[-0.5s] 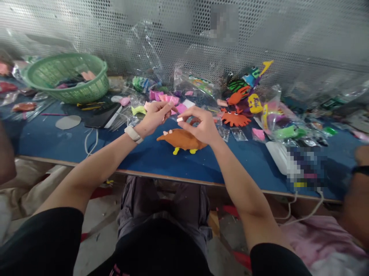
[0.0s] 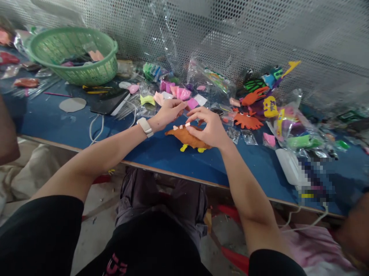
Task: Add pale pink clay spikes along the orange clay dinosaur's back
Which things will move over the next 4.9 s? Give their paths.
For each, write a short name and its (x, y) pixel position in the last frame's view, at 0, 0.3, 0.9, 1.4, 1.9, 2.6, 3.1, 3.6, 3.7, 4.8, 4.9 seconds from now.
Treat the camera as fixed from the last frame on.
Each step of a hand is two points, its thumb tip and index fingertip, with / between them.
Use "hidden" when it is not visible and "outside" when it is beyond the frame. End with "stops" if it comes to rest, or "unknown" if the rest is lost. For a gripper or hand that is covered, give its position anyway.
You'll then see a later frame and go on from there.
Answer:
left hand: (191, 102)/(185, 112) (187, 101)/(188, 110) (188, 102)/(189, 112) (189, 102)/(188, 113) (189, 104)/(188, 114) (184, 117)/(185, 123) (182, 124)/(184, 126) (184, 126)/(183, 129) (184, 126)/(183, 129) (186, 99)/(179, 110) (185, 92)/(188, 99)
right hand: (187, 126)/(186, 126) (187, 127)/(186, 126) (185, 127)/(186, 128) (185, 127)/(186, 128) (185, 126)/(185, 127) (186, 126)/(186, 127) (185, 127)/(186, 128) (185, 126)/(185, 127) (185, 125)/(185, 127) (190, 115)/(190, 115) (192, 115)/(191, 110)

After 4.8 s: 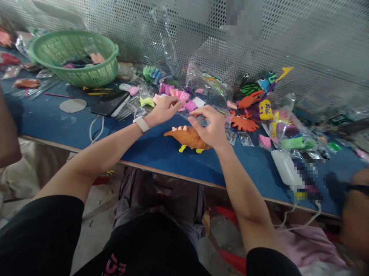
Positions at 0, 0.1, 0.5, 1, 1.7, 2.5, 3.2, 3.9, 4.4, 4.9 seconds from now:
pale pink clay lump: hidden hidden (189, 115) (194, 110) (190, 111) (176, 121) (165, 129) stops
small pale pink clay piece: hidden hidden hidden hidden (194, 113) (203, 109) (197, 112) (192, 112) (193, 114) (195, 114)
left hand: (185, 101)/(178, 112) (184, 95)/(187, 101) (192, 119)/(204, 102) (189, 116)/(197, 100) (189, 113)/(188, 114) (172, 118)/(169, 123) (183, 114)/(183, 113) (191, 115)/(185, 114) (190, 114)/(189, 114) (191, 118)/(194, 113)
right hand: (188, 117)/(188, 117) (190, 116)/(190, 112) (188, 119)/(187, 111) (191, 119)/(194, 103) (192, 116)/(189, 114) (205, 110)/(201, 108) (198, 112)/(198, 109) (194, 114)/(189, 111) (190, 116)/(193, 114) (194, 114)/(194, 115)

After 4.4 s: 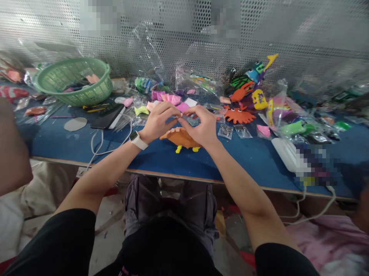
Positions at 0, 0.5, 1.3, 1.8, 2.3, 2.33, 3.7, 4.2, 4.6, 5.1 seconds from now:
left hand: (179, 116)/(179, 116) (181, 120)/(183, 114) (182, 118)/(181, 118) (183, 117)/(182, 118) (182, 115)/(184, 118) (182, 116)/(184, 119) (183, 119)/(182, 123) (182, 116)/(182, 120) (180, 113)/(180, 111) (182, 112)/(183, 109)
right hand: (179, 117)/(182, 116) (181, 115)/(182, 116) (180, 118)/(180, 117) (182, 119)/(178, 114) (182, 119)/(178, 114) (181, 120)/(178, 114) (179, 123)/(177, 116) (180, 121)/(177, 114) (184, 116)/(182, 110) (185, 113)/(181, 107)

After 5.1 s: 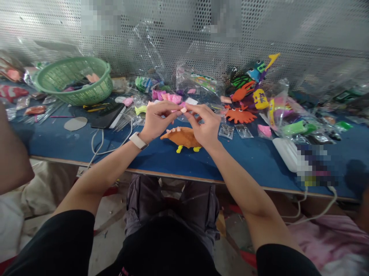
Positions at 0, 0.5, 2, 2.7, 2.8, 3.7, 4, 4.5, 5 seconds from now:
left hand: (183, 112)/(184, 109) (183, 114)/(183, 110) (183, 114)/(183, 114) (183, 115)/(184, 112) (183, 115)/(184, 112) (183, 115)/(182, 113) (185, 115)/(183, 110) (186, 113)/(183, 115) (188, 121)/(184, 118)

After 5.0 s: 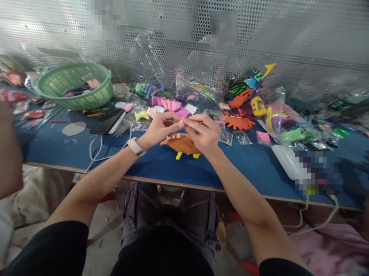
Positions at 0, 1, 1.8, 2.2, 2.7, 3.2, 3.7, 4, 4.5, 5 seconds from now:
left hand: (187, 128)/(184, 125) (185, 125)/(184, 127) (184, 121)/(184, 117) stops

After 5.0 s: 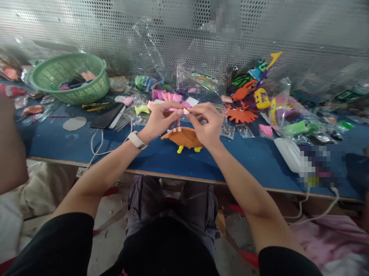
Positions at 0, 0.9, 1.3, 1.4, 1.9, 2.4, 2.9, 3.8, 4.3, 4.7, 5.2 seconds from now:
small pale pink clay piece: (186, 112) (186, 111) (181, 110) (180, 110) (182, 114) (183, 116) (181, 114) (182, 106) (189, 84) (197, 60) (209, 18)
left hand: (186, 112)/(186, 112) (184, 112)/(183, 114) (186, 116)/(179, 112) (186, 115)/(180, 110) (187, 119)/(184, 118) (183, 115)/(185, 120) (184, 119)/(185, 116) (191, 110)/(190, 108) outside/(219, 57) (207, 26)/(213, 35) (204, 18)/(214, 15)
right hand: (187, 113)/(185, 111) (188, 111)/(185, 111) (184, 117)/(181, 112) (182, 119)/(180, 112) (183, 119)/(180, 112) (184, 120)/(182, 114) (184, 118)/(179, 114) (187, 113)/(183, 104) outside (202, 38)/(200, 19) (199, 33)/(209, 17)

